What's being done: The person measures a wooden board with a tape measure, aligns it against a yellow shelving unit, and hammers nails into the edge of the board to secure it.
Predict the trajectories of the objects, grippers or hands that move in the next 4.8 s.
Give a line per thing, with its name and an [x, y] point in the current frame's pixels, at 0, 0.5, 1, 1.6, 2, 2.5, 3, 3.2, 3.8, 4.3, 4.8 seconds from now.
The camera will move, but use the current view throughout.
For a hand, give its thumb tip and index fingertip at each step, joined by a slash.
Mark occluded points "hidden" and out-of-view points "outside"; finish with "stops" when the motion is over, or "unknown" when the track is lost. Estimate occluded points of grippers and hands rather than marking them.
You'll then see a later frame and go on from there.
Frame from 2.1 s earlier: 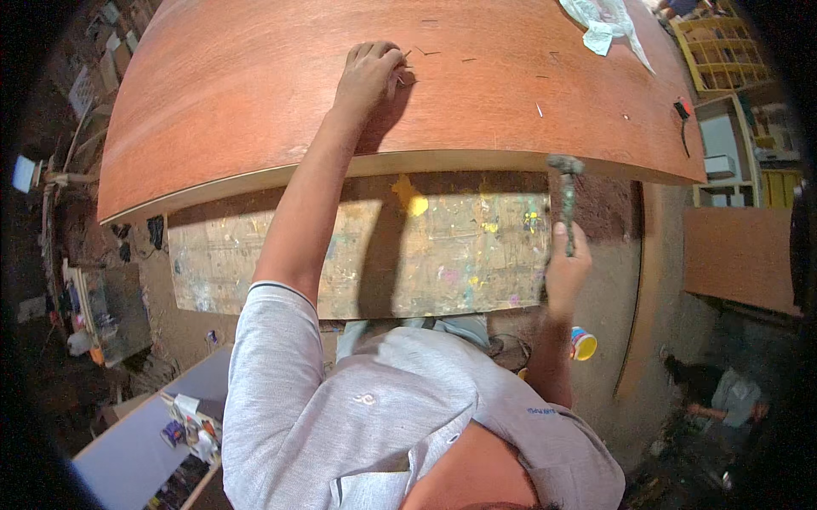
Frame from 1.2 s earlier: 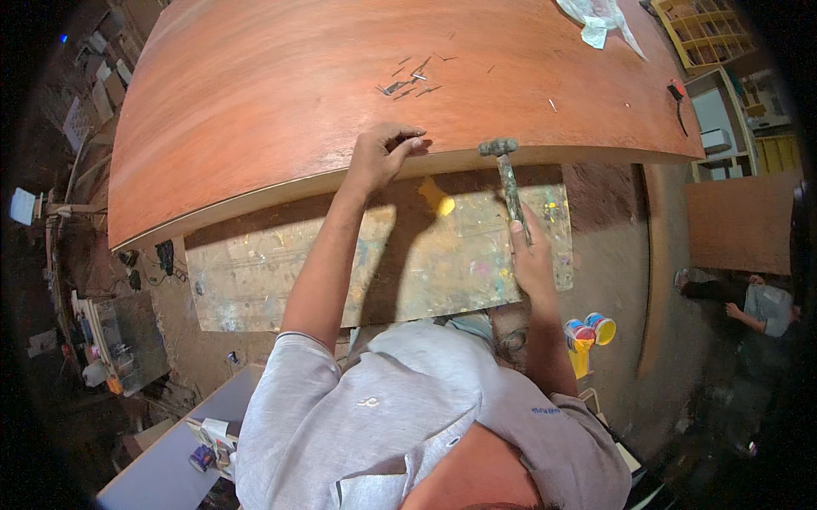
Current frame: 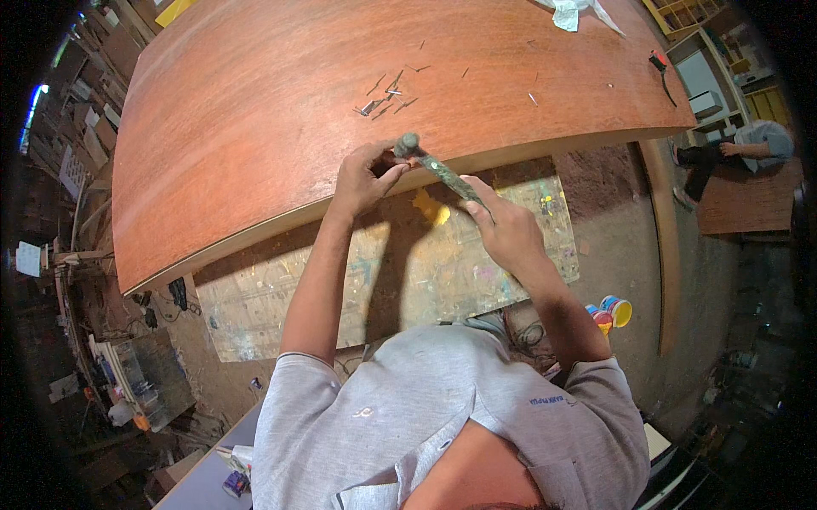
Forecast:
metal hammer with paint-stained handle: [438, 170] [464, 213] [443, 192] [497, 184] [486, 181] [494, 183] [482, 181] [485, 186] [490, 193] [473, 214] [484, 230]
left hand: [402, 168]/[400, 144] [381, 183]/[372, 155] [379, 182]/[372, 158] [229, 213]/[214, 245] [208, 232]/[219, 238] [209, 235]/[218, 241] [188, 238]/[200, 247] [193, 243]/[205, 251] [196, 244]/[207, 252] [224, 230]/[225, 244] [385, 182]/[382, 171]
right hand: [470, 208]/[468, 176] [503, 226]/[498, 202] [490, 193]/[479, 171] [522, 208]/[524, 193] [510, 201]/[510, 184] [518, 208]/[520, 191] [507, 206]/[511, 187] [510, 208]/[513, 192] [515, 217]/[517, 198] [498, 232]/[502, 216] [504, 251]/[510, 234]

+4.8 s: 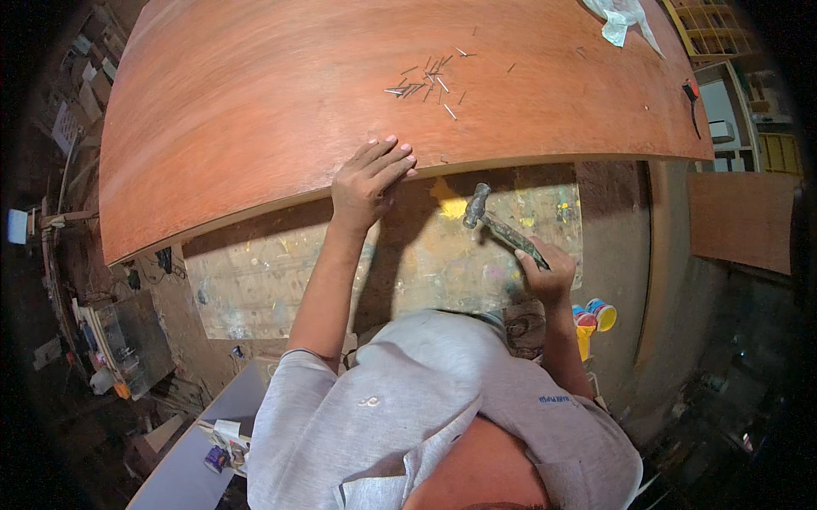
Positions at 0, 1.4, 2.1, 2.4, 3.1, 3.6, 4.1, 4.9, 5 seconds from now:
metal hammer with paint-stained handle: [503, 231] [482, 191] [501, 162] [491, 174] [503, 176] [491, 178] [540, 167] [518, 187] [483, 172]
left hand: [413, 169]/[411, 157] [421, 162]/[417, 139] [413, 173]/[445, 146] [411, 173]/[445, 150] [423, 163]/[433, 136] [425, 163]/[433, 137] [426, 163]/[432, 138] [431, 161]/[425, 126] [430, 160]/[424, 125]
right hand: [520, 254]/[529, 239] [526, 197]/[528, 175] [523, 202]/[524, 192] [513, 209]/[520, 194] [520, 215]/[531, 196] [516, 215]/[525, 197] [528, 215]/[538, 200] [511, 217]/[525, 205] [503, 213]/[520, 206]

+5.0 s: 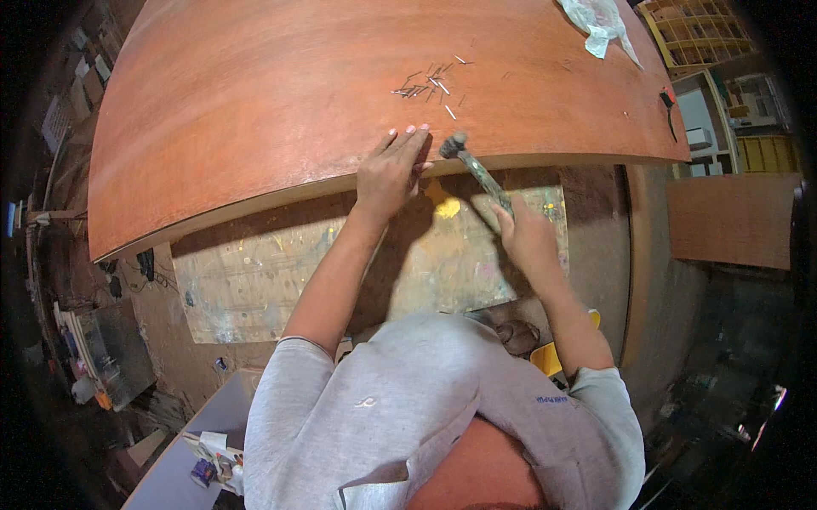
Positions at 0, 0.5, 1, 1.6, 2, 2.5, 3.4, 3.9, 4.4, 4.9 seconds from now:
metal hammer with paint-stained handle: [479, 172] [477, 168] [554, 233] [519, 213] [442, 241] [420, 263] stops
small metal nail: hidden hidden hidden [379, 105] [245, 179] hidden hidden hidden hidden hidden
left hand: [430, 161]/[426, 127] [433, 158]/[430, 132] [440, 115]/[442, 109] [383, 107]/[378, 103] [244, 186]/[238, 180] [104, 228]/[105, 234] [108, 223]/[105, 224] [105, 195]/[107, 199] [99, 196]/[99, 202] [99, 199]/[100, 204]
right hand: [497, 210]/[512, 204] [492, 209]/[511, 209] [547, 269]/[547, 266] [521, 251]/[521, 248] [456, 269]/[464, 255] [311, 241]/[346, 207] [256, 188]/[323, 178] [237, 190]/[299, 186] [240, 184]/[291, 183] [235, 185]/[286, 182]

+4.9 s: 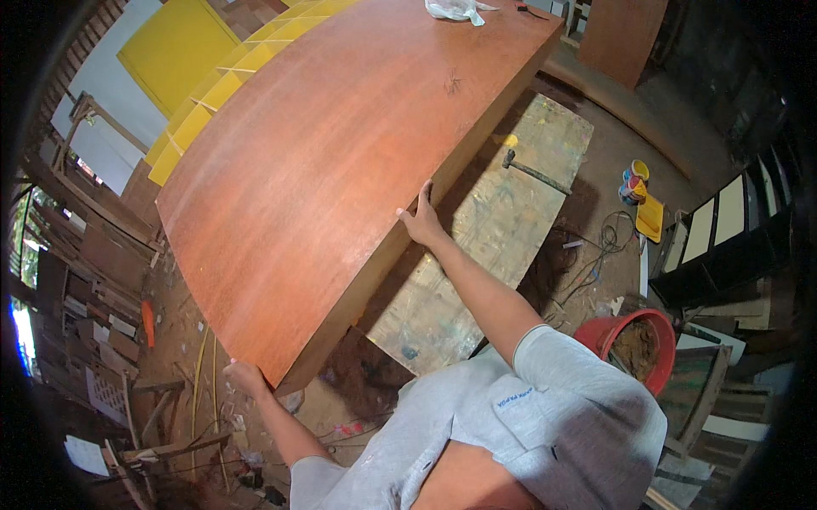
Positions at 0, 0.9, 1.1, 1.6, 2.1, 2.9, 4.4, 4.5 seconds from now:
metal hammer with paint-stained handle: [531, 172] [531, 172] [531, 172] [525, 178] [510, 139] [471, 142] [516, 87] [516, 87]
small metal nail: hidden hidden [432, 145] [450, 150] stops
left hand: [233, 360]/[235, 369] [330, 242]/[329, 244] [426, 150]/[424, 151] [443, 149]/[443, 151] [446, 151]/[443, 151] [445, 156]/[436, 149] stops
right hand: [398, 210]/[432, 180] [394, 227]/[426, 189] [416, 232]/[431, 194] [542, 191]/[547, 183] [530, 163]/[528, 153] [500, 160]/[491, 138] [531, 114]/[528, 98] [530, 114]/[527, 98]

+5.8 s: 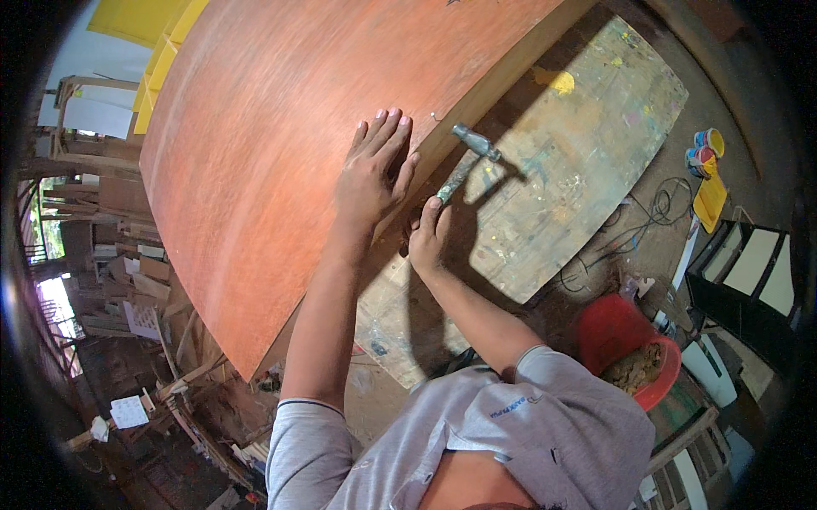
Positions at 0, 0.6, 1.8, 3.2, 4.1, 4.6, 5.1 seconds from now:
metal hammer with paint-stained handle: [458, 172] [491, 117] [518, 77] [486, 100] [618, 174] [591, 167] [411, 191]
small metal nail: hidden hidden hidden hidden hidden [364, 41] [337, 199]
left hand: [415, 153]/[407, 115] [421, 147]/[414, 113] [424, 147]/[414, 112] [421, 145]/[413, 110] [435, 0]/outside [364, 47]/[362, 42] [346, 195]/[346, 183]
right hand: [438, 197]/[428, 200] [522, 174]/[531, 137] [527, 159]/[522, 107] [513, 168]/[507, 115] [623, 218]/[630, 187] [600, 214]/[607, 182] [457, 240]/[458, 212]

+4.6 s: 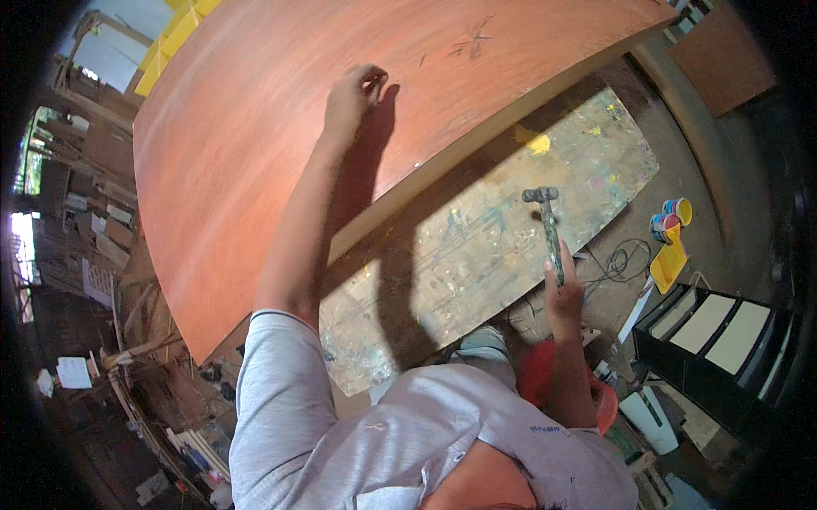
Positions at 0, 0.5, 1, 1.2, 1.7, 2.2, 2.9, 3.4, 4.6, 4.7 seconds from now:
metal hammer with paint-stained handle: [549, 224] [389, 218] [425, 219] [408, 214] [374, 228] [399, 236] [402, 274] [373, 271] [393, 241] [380, 266]
small metal nail: [380, 79] [325, 212] [339, 218] [341, 217] [343, 219] [344, 222] [344, 222] [344, 222] hidden hidden
left hand: [378, 81]/[377, 76] [332, 210]/[333, 199] [350, 214]/[349, 206] [350, 214]/[349, 205] [351, 217]/[345, 196] [352, 213]/[345, 185] [336, 238]/[341, 190] [342, 236]/[345, 188] [350, 241]/[349, 191] [347, 240]/[346, 190]
right hand: [549, 266]/[562, 239] [420, 268]/[425, 244] [437, 279]/[447, 263] [426, 275]/[437, 254] [413, 282]/[410, 249] [405, 294]/[422, 271] [369, 293]/[360, 288] [341, 279]/[336, 278] [363, 305]/[398, 294] [347, 318]/[387, 302]

